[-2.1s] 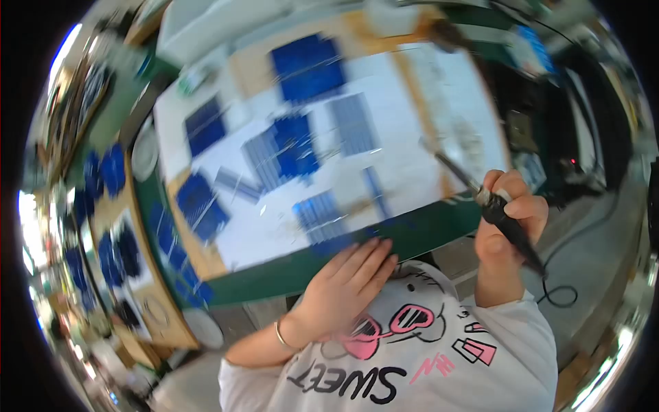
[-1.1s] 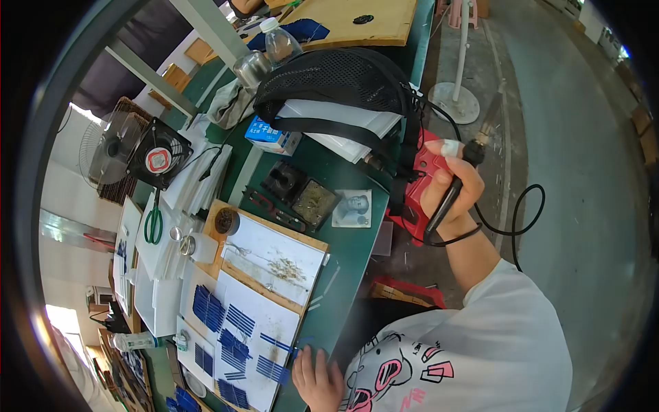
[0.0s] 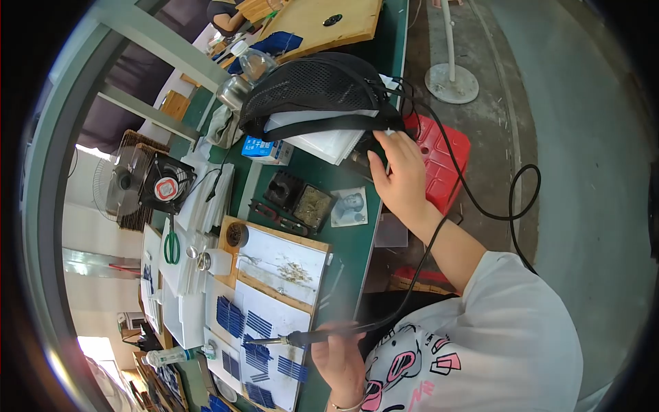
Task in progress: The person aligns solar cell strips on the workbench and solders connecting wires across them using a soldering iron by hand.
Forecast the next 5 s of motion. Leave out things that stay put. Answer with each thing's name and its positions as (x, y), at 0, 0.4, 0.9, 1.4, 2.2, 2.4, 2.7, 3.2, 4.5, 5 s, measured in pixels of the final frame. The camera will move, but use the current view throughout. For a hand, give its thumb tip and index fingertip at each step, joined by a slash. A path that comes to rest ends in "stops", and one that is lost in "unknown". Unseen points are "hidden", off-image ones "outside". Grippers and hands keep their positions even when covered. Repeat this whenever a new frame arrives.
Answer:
black-handled soldering iron: (301, 339) (309, 335) (315, 329) (290, 322) (270, 294) (262, 316) (269, 354) (277, 350) (288, 359) (282, 366)
wired set of blue solar cell strips: (291, 369) (291, 369) (291, 369) (291, 369) (291, 369) (291, 369) (283, 367) (289, 363) (293, 357) (293, 356)
left hand: (331, 334)/(335, 322) (341, 327)/(342, 316) (340, 326)/(346, 309) (314, 328)/(321, 317) (311, 391)/(288, 385) (317, 385)/(291, 377) (312, 379)/(287, 372) (312, 376)/(289, 368) (313, 376)/(296, 366) (316, 375)/(295, 365)
right hand: (374, 151)/(377, 134) (372, 142)/(375, 131) (371, 141)/(374, 131) (355, 215)/(352, 212) (279, 299)/(268, 289) (276, 337)/(262, 305) (298, 381)/(274, 365) (305, 373)/(281, 363) (288, 354)/(283, 360) (282, 371)/(283, 364)

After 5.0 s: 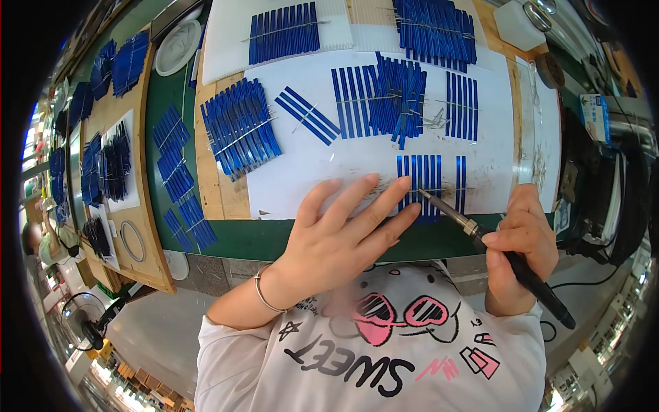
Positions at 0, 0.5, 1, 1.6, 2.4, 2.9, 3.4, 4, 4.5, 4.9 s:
right hand: (483, 251)/(493, 244) (480, 253)/(490, 243) (479, 237)/(488, 243) (477, 246)/(489, 244) (481, 231)/(499, 247) (481, 253)/(493, 242) (480, 235)/(494, 244) (482, 239)/(496, 241) (482, 250)/(493, 239) (481, 228)/(501, 245)

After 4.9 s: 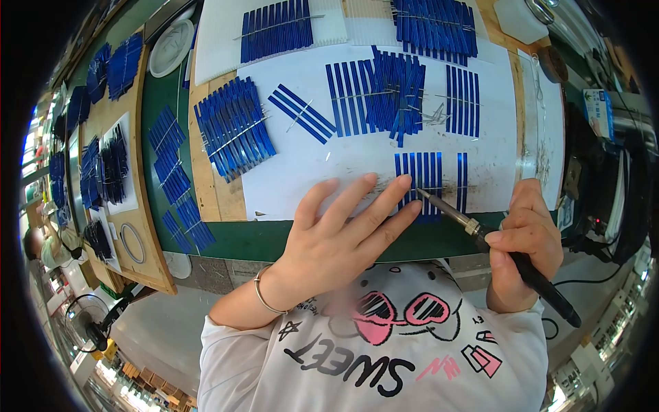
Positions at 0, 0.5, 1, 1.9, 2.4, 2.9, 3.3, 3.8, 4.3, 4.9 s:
black-handled soldering iron: (489, 240) (504, 243) (478, 166) (512, 162) (549, 165) (542, 161) (539, 161) (514, 171) (494, 186) (458, 172)
wired set of blue solar cell strips: (419, 186) (418, 186) (418, 184) (415, 190) (416, 201) (275, 155) (278, 157) (410, 195) (409, 193) (417, 188)
left hand: (381, 226)/(406, 202) (382, 228)/(404, 203) (397, 229)/(404, 183) (392, 245)/(401, 189) (407, 238)/(409, 164) (170, 197)/(332, 108) (172, 197)/(343, 113) (405, 240)/(408, 160) (379, 238)/(387, 193) (378, 238)/(386, 200)
right hand: (483, 229)/(504, 247) (503, 249)/(516, 245) (425, 232)/(455, 182) (443, 226)/(489, 172) (519, 198)/(534, 156) (509, 195)/(528, 164) (505, 196)/(520, 163) (484, 191)/(495, 178) (448, 213)/(466, 205) (406, 240)/(437, 188)

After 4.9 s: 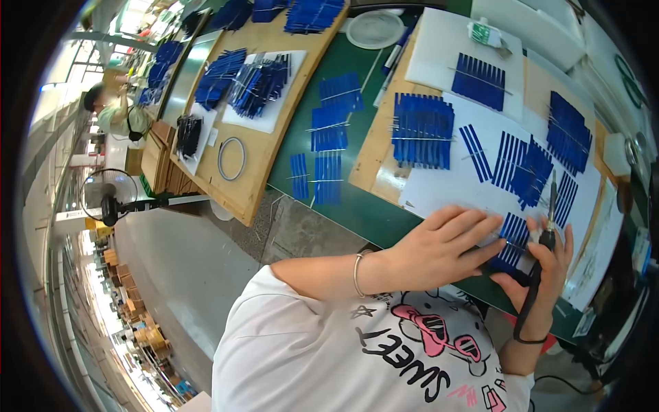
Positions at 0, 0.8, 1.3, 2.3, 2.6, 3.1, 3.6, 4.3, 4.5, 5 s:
black-handled soldering iron: (547, 241) (573, 257) (588, 267) (601, 282) (595, 278) (597, 269) (602, 278) (609, 292) (608, 289) (601, 283)
wired set of blue solar cell strips: (512, 244) (507, 244) (481, 231) (578, 227) (579, 225) (579, 225) (579, 225) (579, 225) hidden hidden
wired set of blue solar cell strips: (329, 128) (329, 128) (329, 128) (329, 128) (329, 128) (329, 126) (326, 120) (571, 220) (583, 226) (579, 225)
left hand: (471, 267)/(498, 239) (491, 273)/(523, 222) (465, 260)/(501, 209) (567, 250)/(592, 209) (454, 178)/(460, 154) (330, 151)/(323, 105) (327, 146)/(316, 95) (556, 242)/(587, 200) (570, 246)/(593, 208) (484, 234)/(519, 214)
right hand: (493, 276)/(531, 246) (552, 263)/(559, 257) (567, 271)/(575, 262) (582, 279)/(595, 276) (577, 279)/(587, 275) (582, 273)/(589, 265) unknown

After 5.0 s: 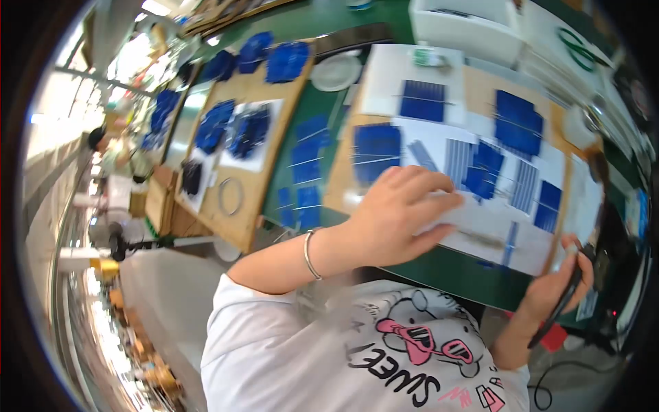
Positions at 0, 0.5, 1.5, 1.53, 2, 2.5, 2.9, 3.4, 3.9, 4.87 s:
black-handled soldering iron: (586, 254) (580, 241) (578, 240) (579, 241) (578, 241) (574, 241) (559, 235) (536, 232) (521, 228) (521, 229)
wired set of blue solar cell strips: (306, 162) (303, 161) (300, 157) (300, 156) (331, 161) (459, 228) (460, 232) (462, 234) (471, 233) (469, 234)
pair of blue solar cell strips: (510, 244) (510, 244) (510, 244) (510, 244) (510, 244) (510, 244) (510, 244) (510, 244) (495, 238) (493, 238)
left hand: (438, 228)/(462, 202) (304, 179)/(297, 142) (302, 160)/(291, 139) (300, 158)/(290, 139) (319, 150)/(315, 135) (453, 231)/(460, 197) (439, 269)/(449, 222) (449, 267)/(475, 209) (459, 263)/(484, 207) (451, 277)/(486, 246)
right hand: (569, 257)/(579, 253) (566, 248)/(572, 241) (565, 247)/(571, 238) (565, 247)/(570, 238) (563, 249)/(569, 240) (555, 248)/(565, 240) (538, 245)/(547, 235) (498, 268)/(522, 240) (479, 268)/(504, 237) (480, 263)/(504, 235)

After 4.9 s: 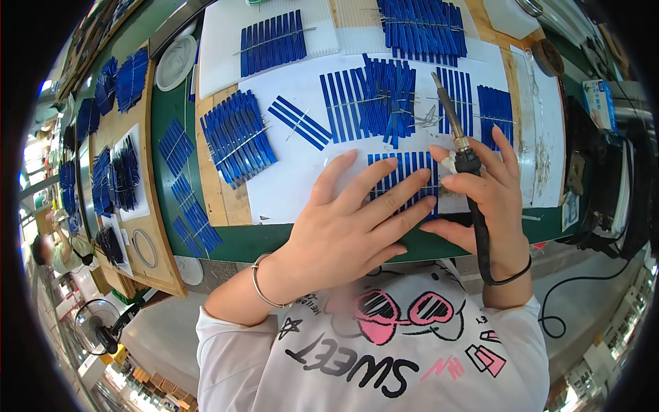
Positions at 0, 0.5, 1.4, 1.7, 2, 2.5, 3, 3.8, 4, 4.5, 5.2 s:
black-handled soldering iron: (467, 165) (479, 169) (524, 235) (500, 238) (498, 236) (495, 241) (524, 192) (485, 199) (479, 202) (506, 184) (513, 180)
wired set of blue solar cell strips: (396, 187) (406, 179) (400, 187) (396, 186) (397, 186) (397, 186) (397, 186) (404, 183) (404, 184) (396, 196) (247, 39)
pair of blue solar cell strips: (431, 185) (438, 177) (434, 185) (432, 186) (432, 185) (432, 185) (431, 185) (431, 181) (430, 182) (429, 192) (293, 28)
right hand: (424, 223)/(446, 183) (430, 226)/(457, 184) (531, 248)/(535, 233) (502, 239)/(511, 241) (501, 233)/(507, 240) (502, 236)/(507, 246) (527, 209)/(535, 192) (465, 216)/(469, 203) (457, 217)/(458, 209) (480, 198)/(483, 193) (489, 197)/(491, 189)

